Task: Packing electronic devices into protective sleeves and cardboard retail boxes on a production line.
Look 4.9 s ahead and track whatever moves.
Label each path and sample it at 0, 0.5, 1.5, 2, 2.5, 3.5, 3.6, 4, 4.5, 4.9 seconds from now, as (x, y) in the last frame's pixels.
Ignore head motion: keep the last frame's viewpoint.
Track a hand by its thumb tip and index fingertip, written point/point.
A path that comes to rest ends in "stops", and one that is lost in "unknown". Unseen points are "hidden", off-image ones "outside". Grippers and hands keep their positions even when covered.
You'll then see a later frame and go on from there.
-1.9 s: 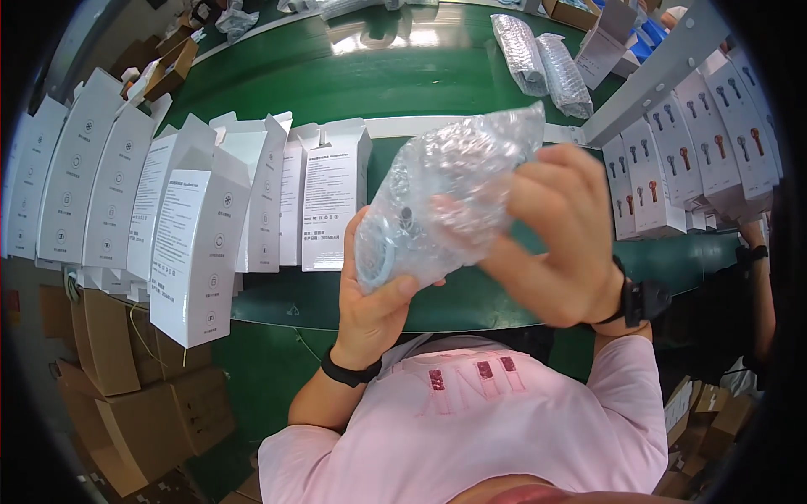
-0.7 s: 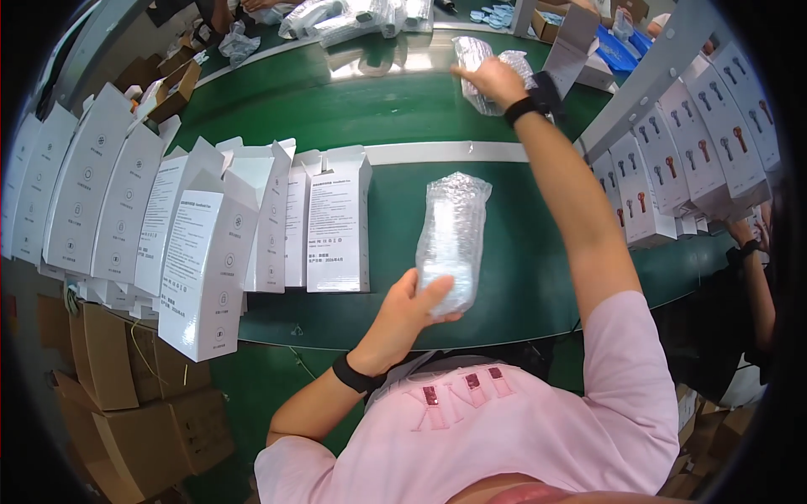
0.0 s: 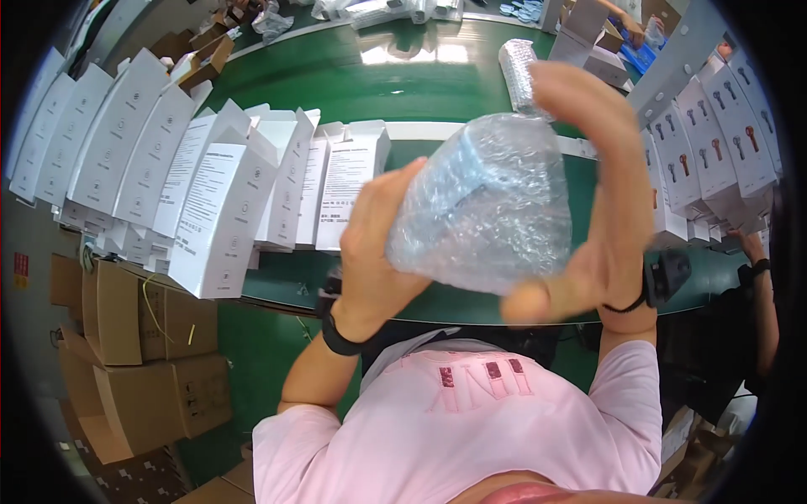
light blue handheld fan in bubble sleeve: (485, 208) (453, 210) (431, 262) (509, 199) stops
white retail fan box: (575, 35) (575, 35) (575, 35) (575, 35) outside (180, 164) stops
white retail fan box: (608, 66) (608, 66) (608, 66) (608, 66) (608, 66) (518, 43) (513, 41) (520, 43) (96, 141) (124, 130)
left hand: (451, 241)/(420, 167) (465, 289)/(445, 226) (412, 286)/(472, 283) (462, 287)/(462, 234) (429, 294)/(411, 223) (289, 307)/(278, 257) (314, 322)/(304, 272) (326, 348)/(317, 310) (333, 333)/(333, 293) (323, 340)/(323, 299)
right hand: (486, 291)/(523, 118) (466, 263)/(457, 230) (409, 258)/(427, 173) (524, 85)/(544, 62) outside (539, 70)/(531, 32) (540, 63)/(535, 31) (538, 56)/(540, 34) (195, 30)/outside (334, 51)/(372, 11)

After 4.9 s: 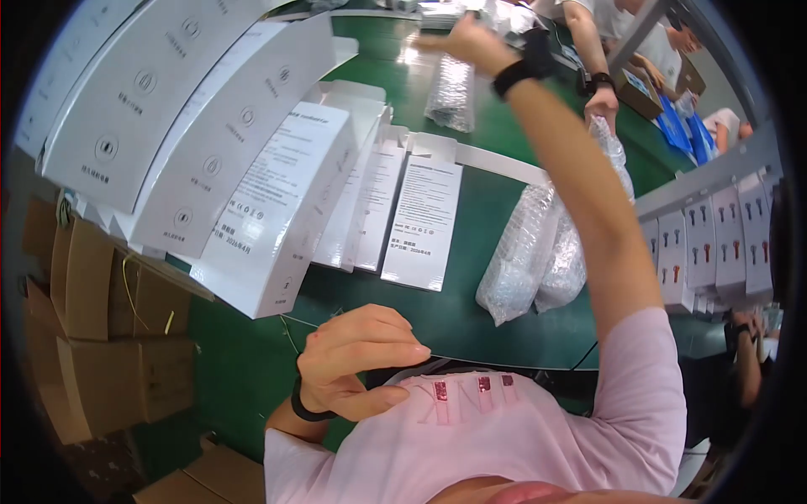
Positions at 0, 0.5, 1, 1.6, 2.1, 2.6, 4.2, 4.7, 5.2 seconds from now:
light blue handheld fan in bubble sleeve: (518, 256) (518, 256) (518, 256) (518, 256) (518, 256) (514, 201) outside outside (452, 9)
light blue handheld fan in bubble sleeve: (564, 258) (564, 258) hidden hidden (554, 235) (539, 252) outside (477, 8) (458, 17)
light blue handheld fan in bubble sleeve: (451, 91) (503, 118) (575, 281) (539, 269) (529, 204) (508, 248) outside outside (453, 2)
left hand: (411, 392)/(421, 349) (481, 321)/(420, 205) (522, 343)/(506, 277) (526, 351)/(506, 293) (534, 268)/(516, 233) (517, 282)/(508, 247) (393, 348)/(365, 356) (375, 367)/(365, 369) (393, 332)/(367, 345)
right hand: (410, 44)/(455, 14) (544, 144)/(521, 90) (603, 357)/(634, 341) (570, 351)/(602, 316) (551, 232)/(562, 244) (540, 197)/(518, 197) outside outside (559, 33)/(570, 7)

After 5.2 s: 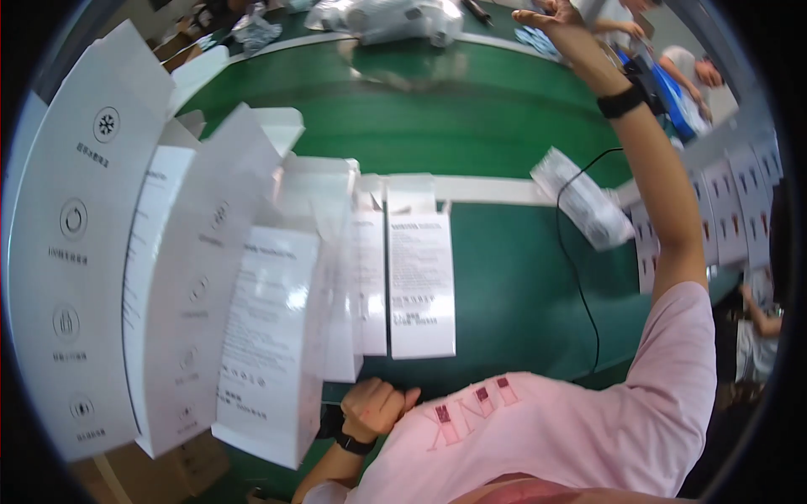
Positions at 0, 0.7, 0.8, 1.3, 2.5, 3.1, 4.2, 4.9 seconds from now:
light blue handheld fan in bubble sleeve: (583, 199) (587, 188) (622, 231) (616, 375) (588, 289) (625, 336) (625, 296) (608, 303)
white retail fan box: (420, 280) (420, 280) (420, 280) (420, 280) (412, 246) (488, 301) (535, 356) (506, 182)
left hand: (411, 389)/(389, 406) (475, 441)/(461, 388) (537, 435)/(503, 336) (531, 366)/(517, 336) (437, 288)/(407, 244) (523, 256)/(466, 224) (555, 266)/(580, 275) (557, 224)/(565, 185)
right hand: (526, 22)/outside (592, 224)/(589, 191) (611, 274)/(602, 216) (681, 384)/(701, 358) (643, 235)/(626, 226) (596, 335)/(645, 270) (675, 266)/(670, 257) (633, 261)/(626, 247)

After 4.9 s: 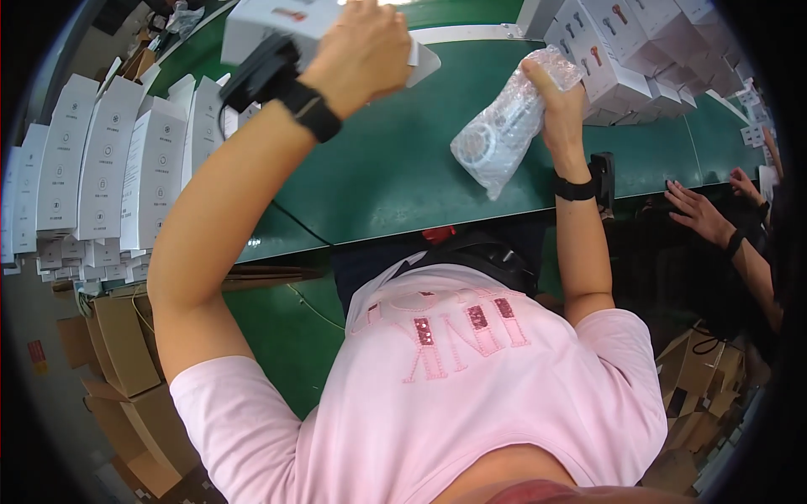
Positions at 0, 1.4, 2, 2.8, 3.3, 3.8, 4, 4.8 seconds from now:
light blue handheld fan in bubble sleeve: (514, 122) (314, 117) (327, 110) (312, 101) (316, 124) (290, 192) (287, 195) (310, 223)
light blue handheld fan in bubble sleeve: hidden hidden hidden (196, 90) (196, 90) (196, 90) (208, 60) (272, 88)
white retail fan box: (315, 35) (349, 132) (343, 125) (336, 115) (348, 116) (311, 170) (305, 172) (332, 198)
clear accessory bag with blue strap and cable: hidden (365, 137) (444, 146) (325, 102) (329, 124) (343, 188) (343, 197) (354, 213)
left hand: (400, 52)/(394, 18) (248, 93)/(305, 62) (310, 101)/(305, 78) (279, 100)/(300, 68) (337, 151)/(297, 70) (360, 224)/(257, 137) (343, 240)/(271, 149) (361, 252)/(288, 171)
right hand: (528, 69)/(523, 62) (300, 81)/(299, 75) (438, 101)/(436, 90) (326, 72)/(294, 60) (346, 100)/(327, 90) (261, 37)/(262, 22) (230, 76)/(243, 40) outside

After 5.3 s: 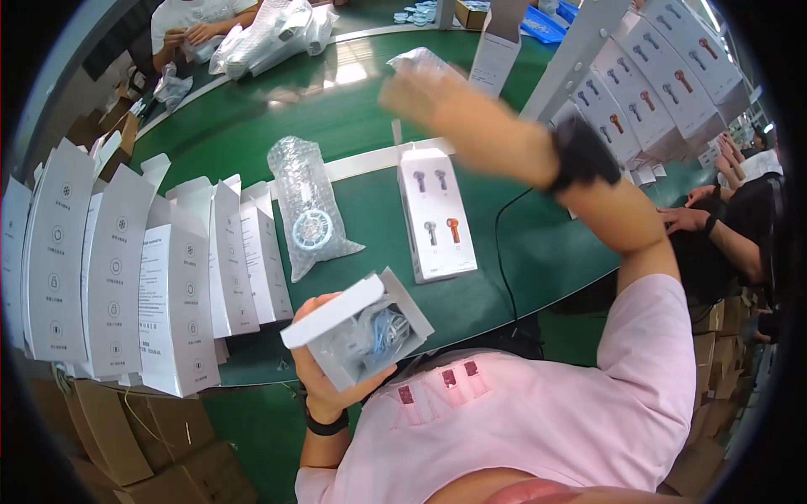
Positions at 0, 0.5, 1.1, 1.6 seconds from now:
light blue handheld fan in bubble sleeve: (422, 66) (422, 66) (422, 80) (443, 142)
white retail fan box: (496, 53) (547, 85) (514, 219) (514, 219)
left hand: (391, 365)/(306, 306) (392, 363)/(308, 301) (404, 367)/(319, 303) (380, 464)/(232, 348)
right hand: (446, 118)/(409, 97) (532, 15)/(514, 4) (408, 85)/(430, 71) (513, 150)/(489, 86)

